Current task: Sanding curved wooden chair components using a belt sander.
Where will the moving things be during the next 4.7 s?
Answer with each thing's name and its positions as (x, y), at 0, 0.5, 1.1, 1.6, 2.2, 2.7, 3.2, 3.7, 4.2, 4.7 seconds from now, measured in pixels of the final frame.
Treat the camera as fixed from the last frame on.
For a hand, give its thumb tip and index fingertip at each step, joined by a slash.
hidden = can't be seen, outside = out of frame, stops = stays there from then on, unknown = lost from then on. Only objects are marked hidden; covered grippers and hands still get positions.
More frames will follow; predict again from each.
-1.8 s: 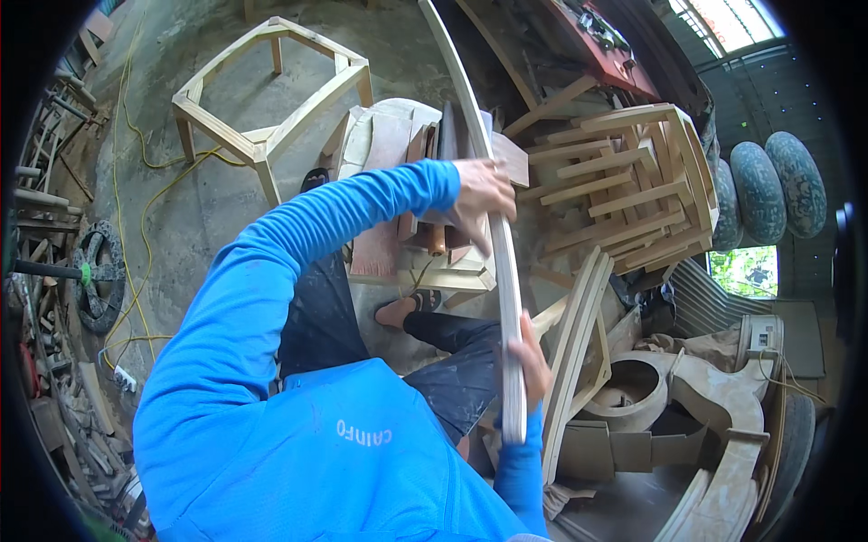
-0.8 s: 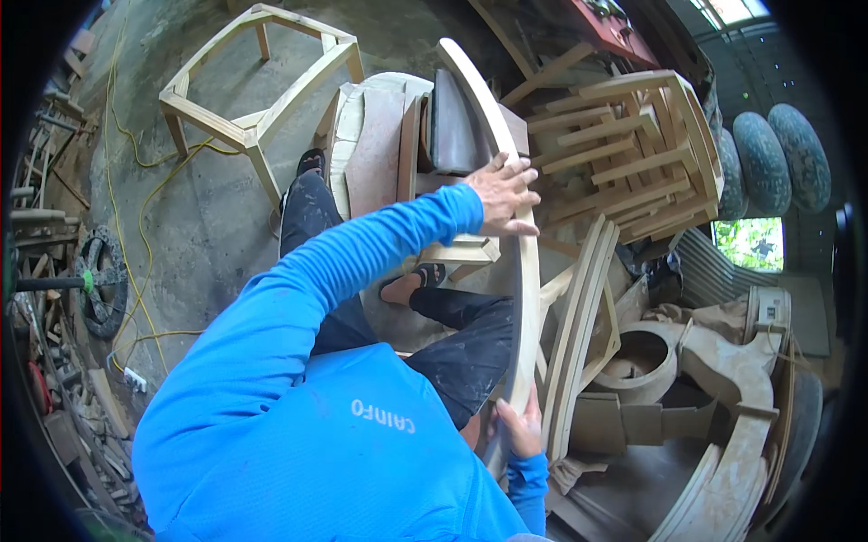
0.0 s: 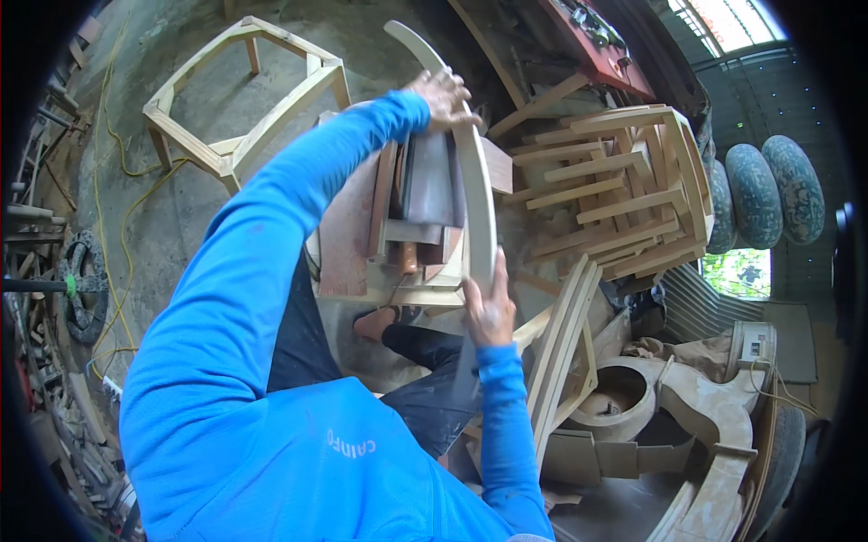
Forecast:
curved wooden chair rail: (480, 224) (509, 325) (489, 197) (480, 217) (500, 352) (484, 197) (482, 175) (496, 333) (488, 234) (461, 175)
left hand: (477, 124)/(465, 92) (521, 378)/(522, 319) (477, 152)/(455, 114) (472, 216)/(468, 170) (519, 341)/(504, 317) (473, 253)/(474, 210) (449, 272)/(459, 237) (494, 337)/(508, 289) (464, 312)/(465, 266) (447, 259)/(424, 208)
right hand: (472, 281)/(501, 250) (461, 486)/(503, 467) (502, 272)/(522, 229) (507, 286)/(504, 243) (496, 497)/(521, 484) (501, 261)/(508, 215) (510, 223)/(497, 177) (539, 481)/(546, 464) (531, 360)/(527, 321) (488, 239)/(487, 195)

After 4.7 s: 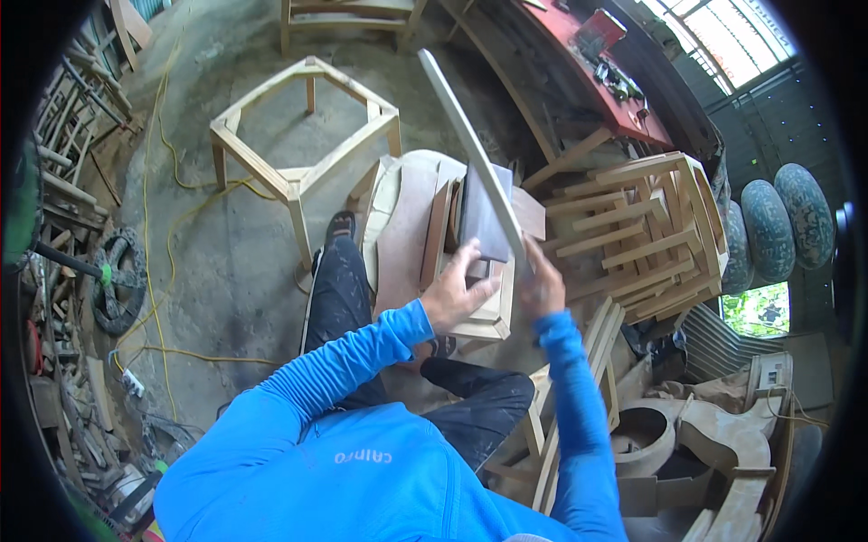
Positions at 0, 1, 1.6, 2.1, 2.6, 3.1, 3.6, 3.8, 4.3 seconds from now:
curved wooden chair rail: (506, 217) (520, 360) (527, 301) (514, 190) (525, 321) (538, 310) (509, 169) (505, 173) (544, 299)
left hand: (496, 283)/(476, 243) (509, 370)/(537, 363) (533, 262)/(533, 230) (488, 320)/(494, 286) (534, 284)/(531, 246) (546, 294)/(544, 255) (445, 276)/(440, 245) (442, 272)/(436, 243) (512, 325)/(516, 293)
right hand: (526, 272)/(527, 234) (566, 485)/(580, 473) (521, 417)/(539, 396) (517, 205)/(523, 196) (543, 446)/(557, 414) (535, 455)/(558, 430) (503, 170)/(514, 145) (499, 178)/(504, 153) (517, 455)/(551, 425)

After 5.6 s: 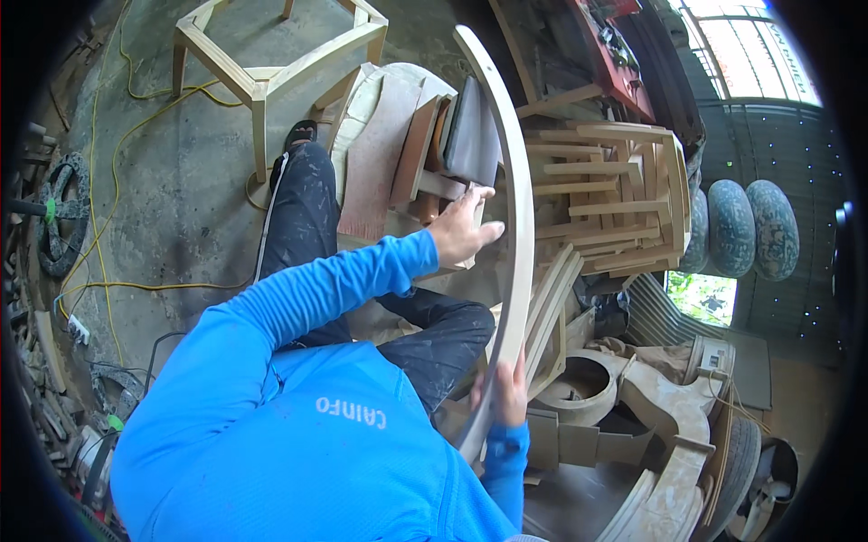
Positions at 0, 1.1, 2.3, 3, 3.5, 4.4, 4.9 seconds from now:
curved wooden chair rail: (522, 230) (529, 160) (556, 323) (530, 308) (548, 232) (530, 185) (569, 285)
left hand: (497, 228)/(489, 192) (478, 206)/(468, 176) (558, 267)/(558, 276) (537, 265)/(527, 205) (549, 170)/(533, 160) (536, 214)/(531, 174) (578, 350)/(576, 303)
right hand: (505, 361)/(520, 337) (531, 205)/(548, 168) (621, 509)/(641, 534) (619, 513)/(623, 507) (645, 405)/(644, 399) (576, 290)/(598, 279) (619, 489)/(642, 470)

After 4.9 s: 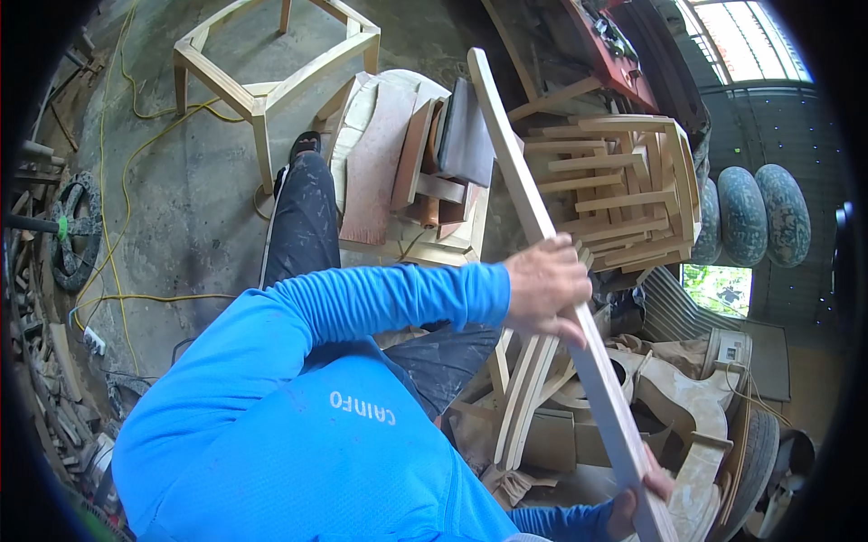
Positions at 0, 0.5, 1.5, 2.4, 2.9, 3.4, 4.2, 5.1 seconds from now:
curved wooden chair rail: (563, 278) (480, 81) (575, 337) (581, 280) (564, 327) (586, 313) (502, 150) (475, 288)
left hand: (576, 344)/(573, 296) (477, 190)/(472, 164) (562, 337)/(573, 320) (570, 243)/(583, 242) (543, 308)/(562, 300) (572, 290)/(586, 284) (469, 244)/(485, 206) (486, 183)/(508, 218)
right hand: (625, 489)/(649, 467) (497, 134)/(503, 120) outside/(642, 509) (623, 426)/(597, 400) (553, 499)/(563, 466) (554, 484)/(572, 455) (489, 147)/(512, 125) (481, 451)/(495, 442)

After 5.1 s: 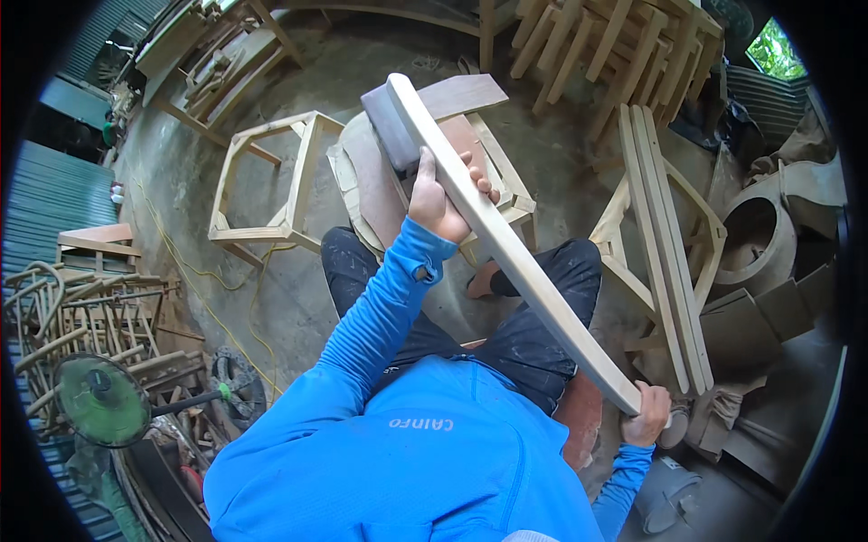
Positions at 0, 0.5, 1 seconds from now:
curved wooden chair rail: (496, 237) (481, 276) (524, 261)
left hand: (422, 151)/(468, 157) (296, 147)/(333, 122) (385, 121)/(416, 119)
right hand: (632, 398)/(642, 381) (668, 379)/(671, 373) (640, 354)/(641, 337)

